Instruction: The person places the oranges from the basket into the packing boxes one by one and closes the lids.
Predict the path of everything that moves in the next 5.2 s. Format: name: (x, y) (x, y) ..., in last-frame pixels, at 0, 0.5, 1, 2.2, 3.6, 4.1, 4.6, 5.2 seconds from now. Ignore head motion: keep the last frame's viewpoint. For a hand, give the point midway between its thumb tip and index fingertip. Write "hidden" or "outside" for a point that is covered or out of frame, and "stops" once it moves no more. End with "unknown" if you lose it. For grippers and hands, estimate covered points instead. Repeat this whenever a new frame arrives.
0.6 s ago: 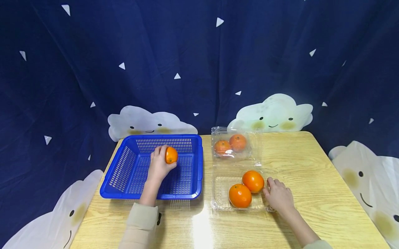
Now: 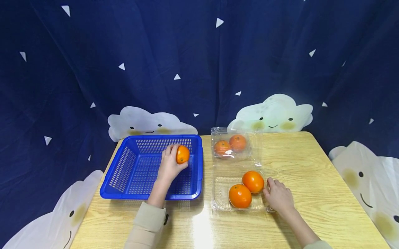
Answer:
orange: (182, 154) (193, 154) (204, 156) (224, 172) (227, 181) stops
left hand: (185, 154) (197, 153) (207, 156) (227, 172) (230, 181) stops

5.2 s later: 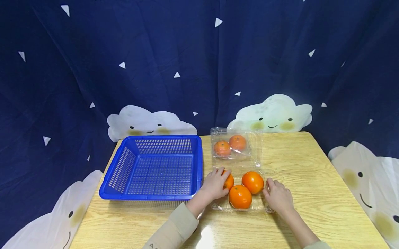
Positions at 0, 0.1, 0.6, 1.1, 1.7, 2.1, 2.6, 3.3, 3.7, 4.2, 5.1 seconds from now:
left hand: (231, 179) (231, 176) (223, 160) (217, 153) (216, 148) (212, 144) (214, 144) (216, 142) (216, 140) (219, 137) (224, 149)

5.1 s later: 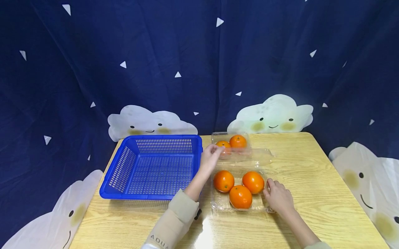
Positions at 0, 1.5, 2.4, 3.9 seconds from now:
left hand: (224, 149) (226, 168) (226, 173) (226, 195)
right hand: (267, 188) (267, 186) (277, 172) (269, 195)

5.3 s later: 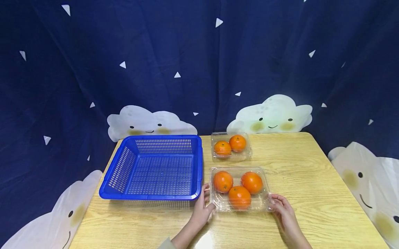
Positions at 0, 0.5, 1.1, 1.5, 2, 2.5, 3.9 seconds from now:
left hand: (214, 195) (217, 210) (217, 211) (215, 209) (217, 196) (227, 199) unknown
right hand: (273, 199) (271, 208) (272, 209) (270, 208) (269, 196) (261, 199) unknown

